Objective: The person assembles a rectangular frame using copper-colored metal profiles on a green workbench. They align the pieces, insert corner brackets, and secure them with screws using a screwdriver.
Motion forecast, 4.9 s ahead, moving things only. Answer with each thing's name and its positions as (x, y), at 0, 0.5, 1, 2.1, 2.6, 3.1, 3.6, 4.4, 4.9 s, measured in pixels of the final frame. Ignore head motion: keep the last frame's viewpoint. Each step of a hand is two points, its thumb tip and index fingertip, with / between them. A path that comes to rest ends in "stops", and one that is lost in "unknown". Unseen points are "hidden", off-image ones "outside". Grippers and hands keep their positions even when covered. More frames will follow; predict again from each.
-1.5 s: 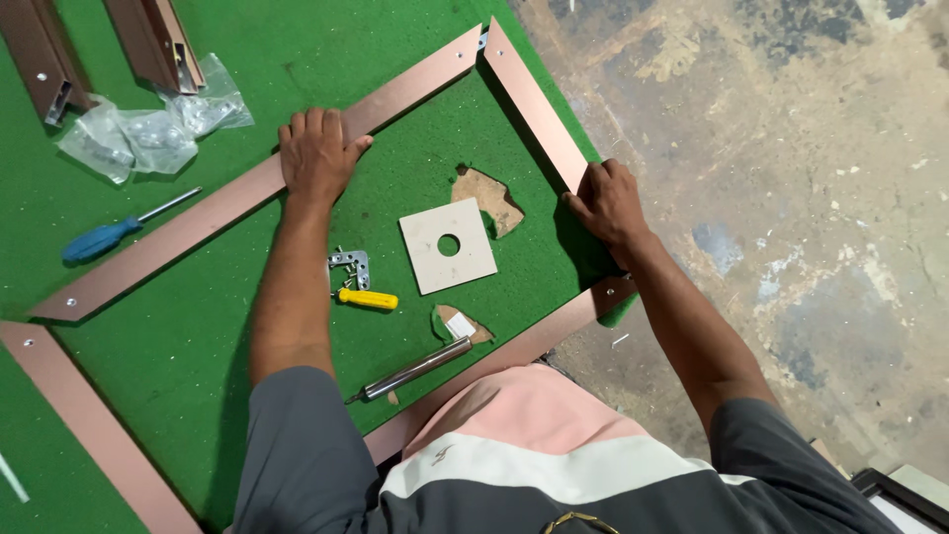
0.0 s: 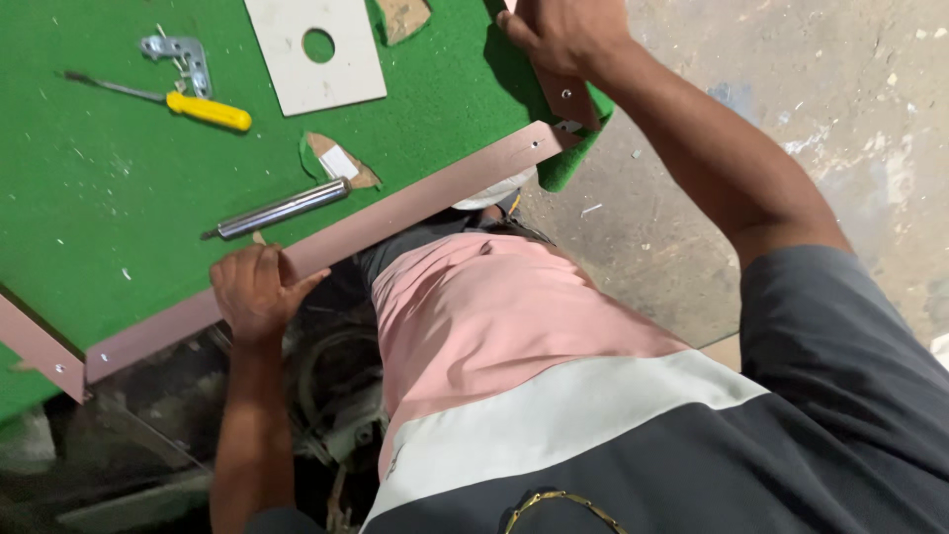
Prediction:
short copper-colored metal profile: (564, 86) outside outside outside outside outside outside outside outside
long copper-colored metal profile: (334, 245) (324, 247) (422, 156) (422, 156) (422, 156) (422, 156) (422, 156) (422, 156) (525, 144)
left hand: (329, 270)/(275, 252) (338, 278)/(285, 254) outside outside outside outside outside (390, 155)/(372, 121) (511, 172)/(526, 106)
right hand: (503, 23)/(534, 17) (528, 42)/outside outside outside outside outside outside (549, 69)/(572, 53) (576, 126)/(580, 98)

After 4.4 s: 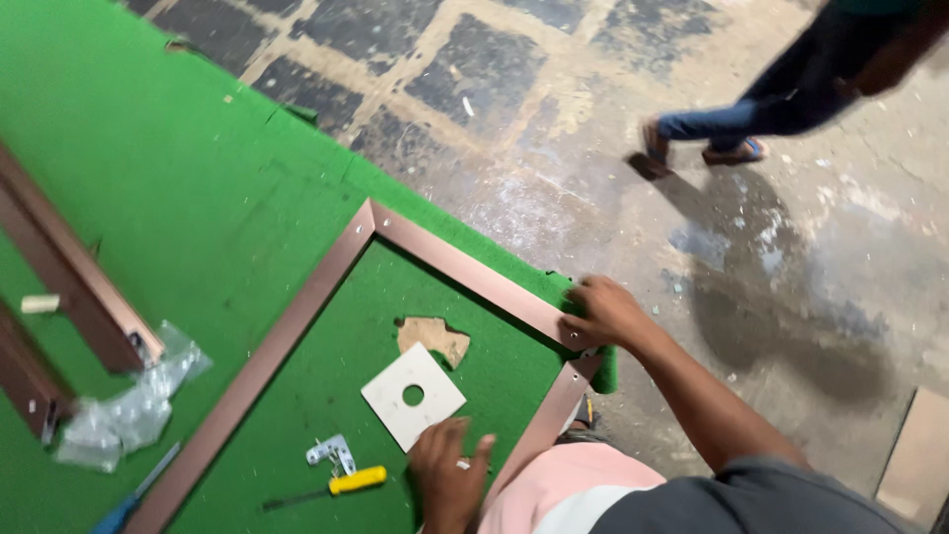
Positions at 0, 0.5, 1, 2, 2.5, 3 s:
short copper-colored metal profile: (474, 276) (481, 270) (485, 269) (480, 272) (557, 322) (547, 328)
long copper-colored metal profile: (522, 452) (579, 385) outside outside stops
left hand: (487, 439)/(464, 421) (579, 399)/(559, 350) (575, 391)/(554, 350) (559, 421)/(526, 405) stops
right hand: (559, 319)/(567, 302) (600, 339)/(590, 321) (605, 332)/(602, 325) (607, 339)/(593, 331) (627, 348)/(588, 331) (597, 352)/(583, 339)

